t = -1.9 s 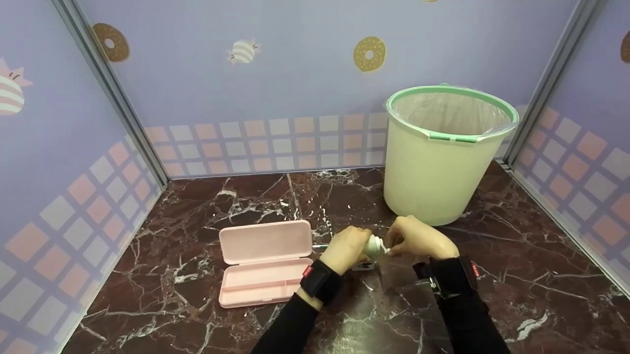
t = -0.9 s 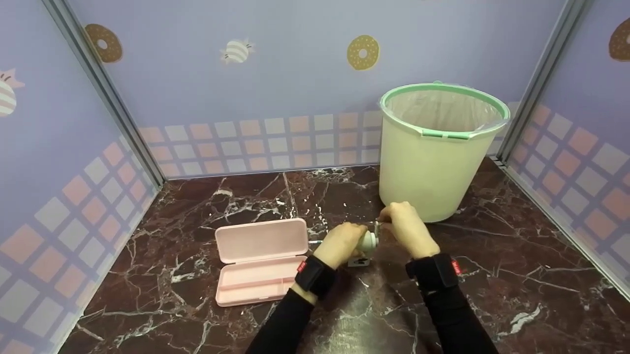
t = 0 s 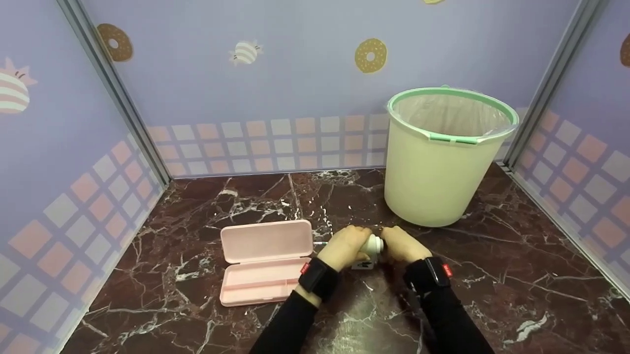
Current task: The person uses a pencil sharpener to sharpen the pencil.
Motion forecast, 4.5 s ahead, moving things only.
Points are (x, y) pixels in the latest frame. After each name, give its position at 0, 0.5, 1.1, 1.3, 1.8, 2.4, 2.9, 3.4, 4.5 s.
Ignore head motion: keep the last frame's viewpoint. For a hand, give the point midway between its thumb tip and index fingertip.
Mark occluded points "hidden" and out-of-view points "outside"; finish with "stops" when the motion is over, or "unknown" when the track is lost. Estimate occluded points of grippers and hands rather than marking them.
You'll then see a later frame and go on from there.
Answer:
right hand: (383, 249) (384, 262) (386, 257) (385, 251) (384, 232) (382, 227) (381, 222) (377, 223) (385, 260)

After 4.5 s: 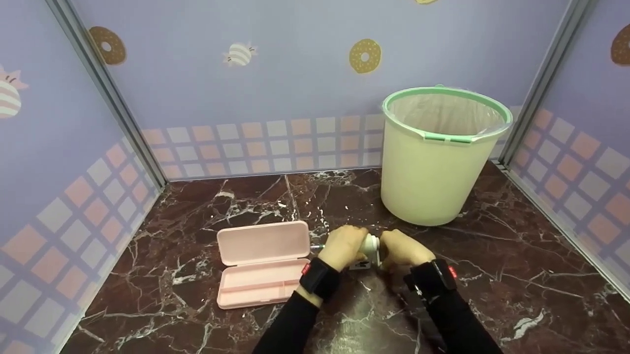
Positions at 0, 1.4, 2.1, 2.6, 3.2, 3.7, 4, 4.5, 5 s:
right hand: (382, 259) (378, 229) (378, 223) (377, 219) (374, 230) (376, 240) (377, 244) (379, 250) (380, 260)

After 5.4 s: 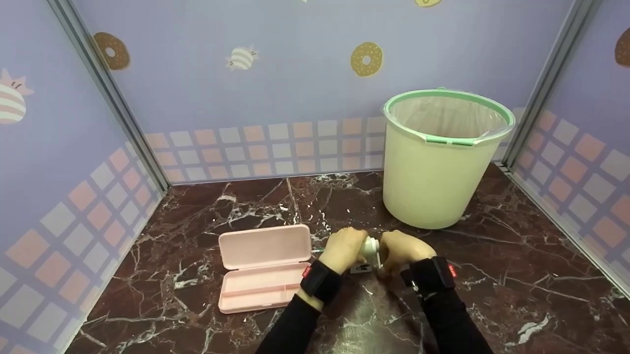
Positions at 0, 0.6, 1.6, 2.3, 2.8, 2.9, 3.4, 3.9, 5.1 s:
right hand: (385, 264) (384, 257) (380, 234) (378, 222) (378, 223) (379, 228) (377, 237) (380, 259) (386, 253)

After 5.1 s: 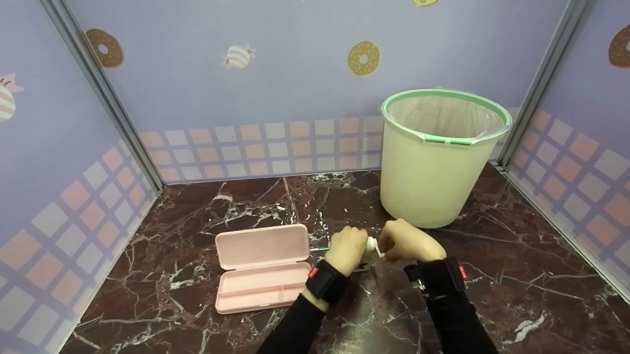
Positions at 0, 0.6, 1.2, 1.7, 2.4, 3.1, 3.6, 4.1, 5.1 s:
right hand: (384, 252) (377, 232) (374, 221) (374, 222) (376, 240) (378, 240) (379, 263) (385, 266) (382, 249)

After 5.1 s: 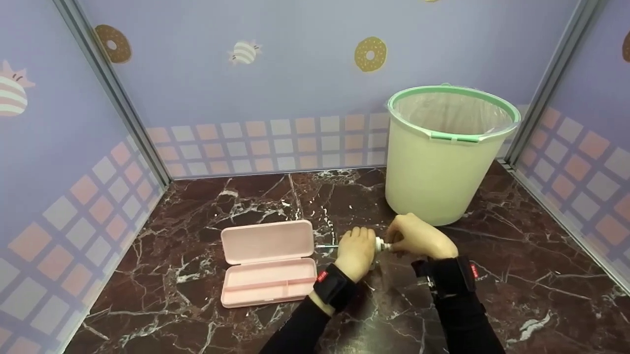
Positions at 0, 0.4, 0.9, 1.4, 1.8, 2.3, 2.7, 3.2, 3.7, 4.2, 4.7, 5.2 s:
right hand: (386, 246) (384, 232) (382, 224) (381, 222) (381, 229) (381, 238) (381, 248) (393, 258) (387, 242) (384, 230) (381, 221) (381, 231)

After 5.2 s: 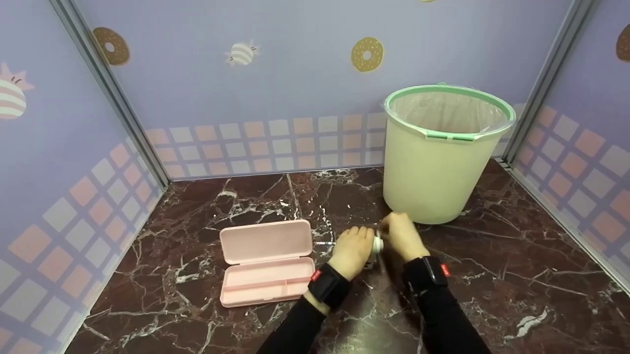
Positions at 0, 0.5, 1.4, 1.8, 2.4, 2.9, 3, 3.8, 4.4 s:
right hand: (378, 230) (380, 242) (390, 255) (380, 233) (380, 223) (381, 237) (382, 244) (389, 260) (389, 250)

